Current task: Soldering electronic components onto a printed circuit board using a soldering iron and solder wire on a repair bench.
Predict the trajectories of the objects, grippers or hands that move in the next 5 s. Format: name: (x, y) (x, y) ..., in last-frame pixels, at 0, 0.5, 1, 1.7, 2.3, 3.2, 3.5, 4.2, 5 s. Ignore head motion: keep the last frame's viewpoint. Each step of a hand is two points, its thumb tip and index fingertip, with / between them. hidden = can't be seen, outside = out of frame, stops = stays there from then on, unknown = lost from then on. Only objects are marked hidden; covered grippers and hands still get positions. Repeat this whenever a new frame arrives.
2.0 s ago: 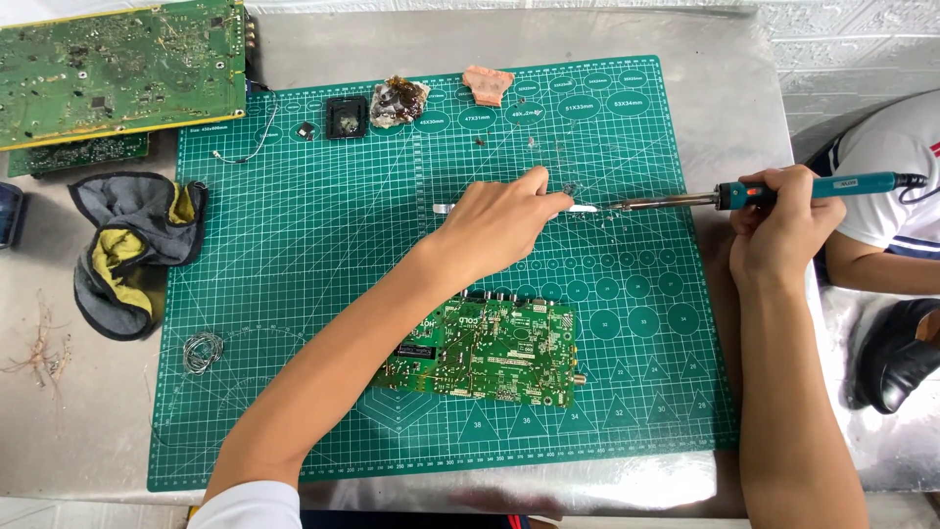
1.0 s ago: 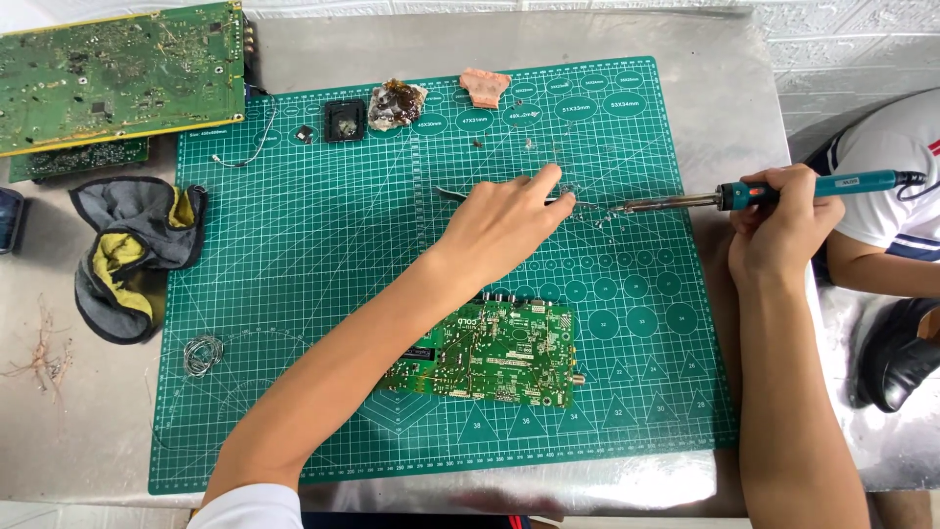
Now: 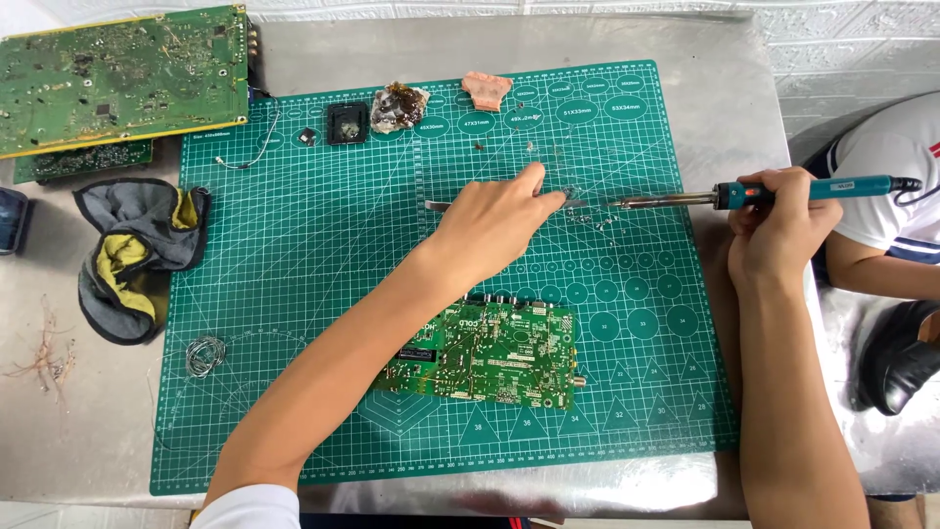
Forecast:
teal soldering iron: (739, 195) (742, 195) (743, 195) (743, 194) (743, 194) (744, 194) (743, 195) (741, 195) (708, 197)
metal tweezers: (567, 204) (576, 202) (576, 203) (580, 218) (579, 214) (557, 206) (570, 215) (559, 210) (554, 211)
left hand: (513, 213)/(551, 196) (521, 215)/(560, 197) (524, 213)/(565, 195) (524, 223)/(562, 213) (526, 220)/(560, 211) (505, 222)/(528, 217) (519, 228)/(543, 221) (512, 231)/(538, 211) (500, 233)/(531, 217)
right hand: (774, 173)/(768, 203) (774, 175)/(762, 198) (777, 175)/(768, 200) (778, 174)/(769, 200) (777, 177)/(762, 200) (777, 173)/(771, 199) (778, 174)/(766, 200) (775, 173)/(766, 201) (736, 176)/(723, 195)

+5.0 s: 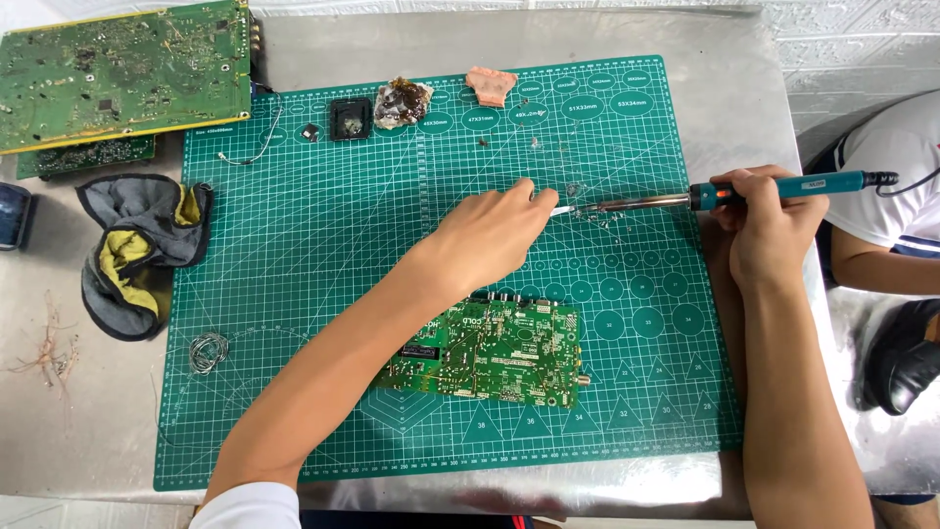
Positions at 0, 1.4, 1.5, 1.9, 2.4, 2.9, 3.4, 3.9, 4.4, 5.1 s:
left hand: (503, 232)/(535, 215) (540, 217)/(527, 218) stops

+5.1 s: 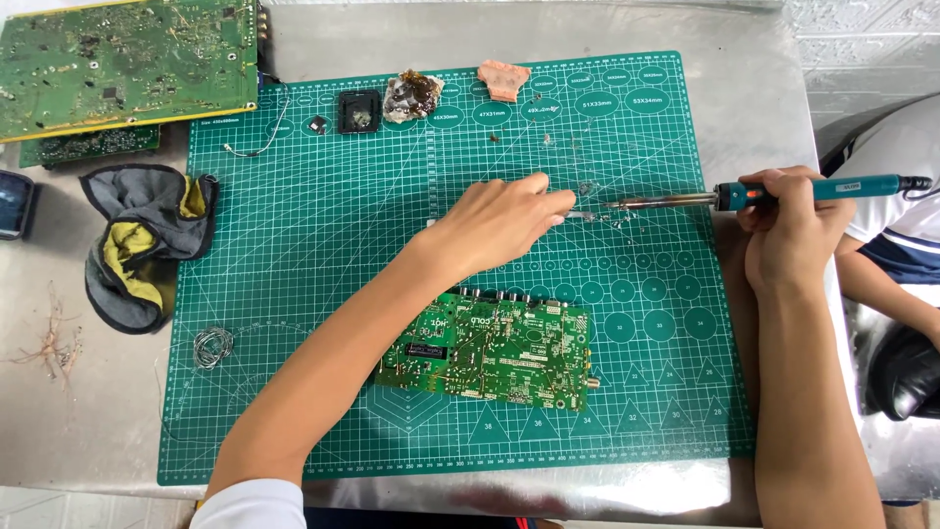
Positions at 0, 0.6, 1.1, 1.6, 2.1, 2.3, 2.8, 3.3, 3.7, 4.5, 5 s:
metal tweezers: (573, 215) (561, 205) (554, 205) (555, 210) (554, 207) (567, 210) (555, 206) (538, 210) (530, 204) (520, 207) (519, 206)
left hand: (551, 219)/(544, 219) (545, 209)/(534, 210) (540, 208)/(524, 216) (541, 213)/(526, 214) (521, 209)/(529, 210) (520, 214)/(540, 213) (503, 214)/(529, 197) (526, 213)/(514, 221) (518, 213)/(509, 216) (513, 232)/(515, 213) (515, 233)/(515, 212)

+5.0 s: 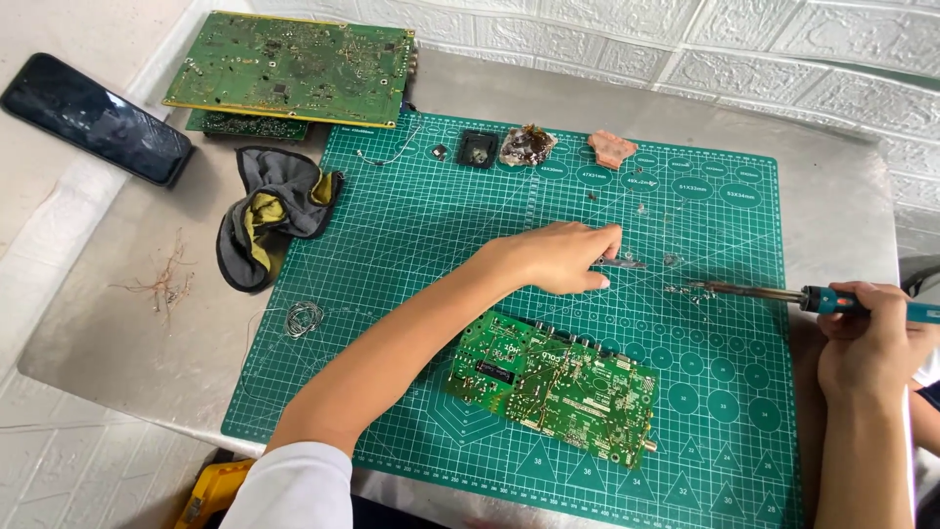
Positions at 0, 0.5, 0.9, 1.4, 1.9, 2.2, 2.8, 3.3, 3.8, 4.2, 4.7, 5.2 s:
teal soldering iron: (827, 300) (827, 300) (827, 300) (828, 301) (830, 299) (831, 298) (834, 294) (830, 280) (817, 282) (804, 279) (786, 273) (787, 273)
metal tweezers: (611, 262) (616, 258) (618, 261) (622, 253) (631, 257) (630, 256) (627, 257) (643, 241) (646, 235) (647, 226) (648, 215) (657, 214)
left hand: (603, 285)/(605, 266) (601, 270)/(598, 265) (598, 266)/(597, 266) (613, 255)/(597, 262) (621, 259)/(596, 263) (621, 257)/(598, 262) (610, 261)/(599, 265) (625, 251)/(627, 246) (625, 244)/(637, 234) (619, 241)/(632, 231) (615, 232)/(642, 210) (618, 232)/(645, 206)
right hand: (863, 291)/(855, 308) (864, 290)/(851, 306) (864, 289)/(849, 303) (862, 289)/(849, 305) (865, 289)/(847, 297) (866, 288)/(845, 294) (871, 283)/(852, 297) (856, 274)/(839, 270) (845, 271)/(826, 276) (825, 277)/(815, 268) (796, 283)/(796, 261) (797, 283)/(795, 262)

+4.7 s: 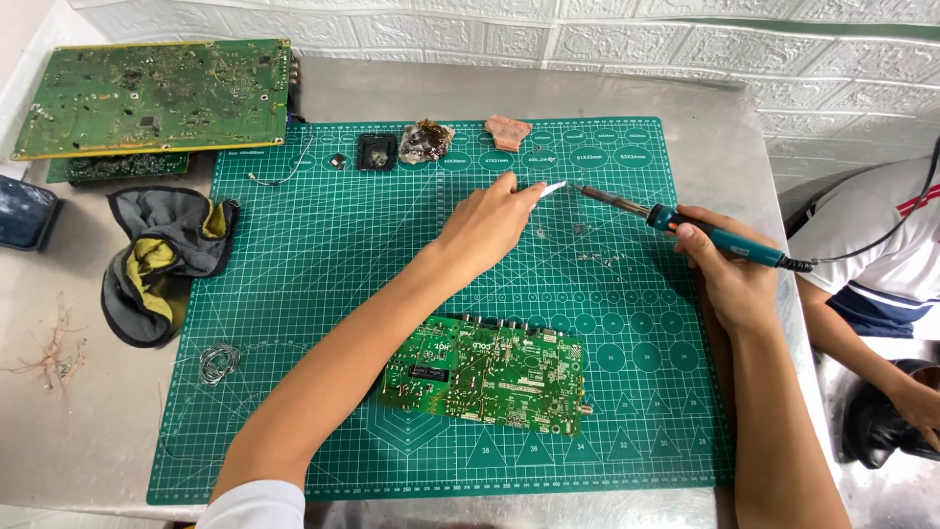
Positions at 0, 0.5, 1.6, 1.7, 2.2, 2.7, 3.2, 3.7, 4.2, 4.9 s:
teal soldering iron: (674, 222) (674, 222) (692, 216) (693, 216) (704, 215) (710, 216) (735, 238) (735, 237) (733, 239) (725, 229)
metal tweezers: (548, 190) (554, 187) (570, 179) (568, 180) (560, 181) (561, 185) (571, 237) (572, 238) (569, 232) (574, 218)
left hand: (521, 211)/(542, 185) (521, 210)/(542, 181) (527, 197)/(562, 178) (527, 200)/(561, 178) (543, 190)/(564, 174) (546, 193)/(567, 180) (558, 238)/(576, 236) (559, 236)/(574, 235) (540, 225)/(541, 241) (545, 227)/(568, 213)
right hand: (683, 230)/(682, 209) (683, 230)/(681, 211) (704, 218)/(701, 207) (706, 217)/(702, 206) (722, 211)/(714, 206) (727, 211)/(718, 205) (778, 204)/(744, 232) (777, 202)/(742, 234) (771, 204)/(742, 236) (763, 198)/(729, 224)

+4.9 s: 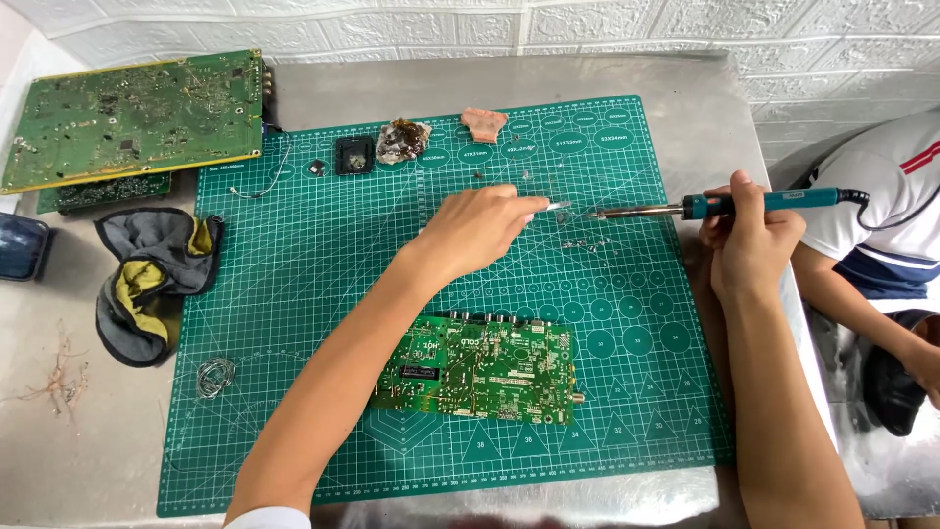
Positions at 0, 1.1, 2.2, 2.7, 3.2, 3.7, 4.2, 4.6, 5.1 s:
metal tweezers: (552, 207) (557, 215) (562, 218) (569, 229) (575, 238) (567, 234) (559, 239) stops
left hand: (523, 219)/(546, 203) (511, 224)/(551, 207) (509, 226)/(558, 209) (535, 234)/(563, 221) (528, 244)/(567, 229) (533, 241)/(559, 227) (530, 245)/(553, 235) (541, 249)/(561, 239) (531, 250)/(554, 241)

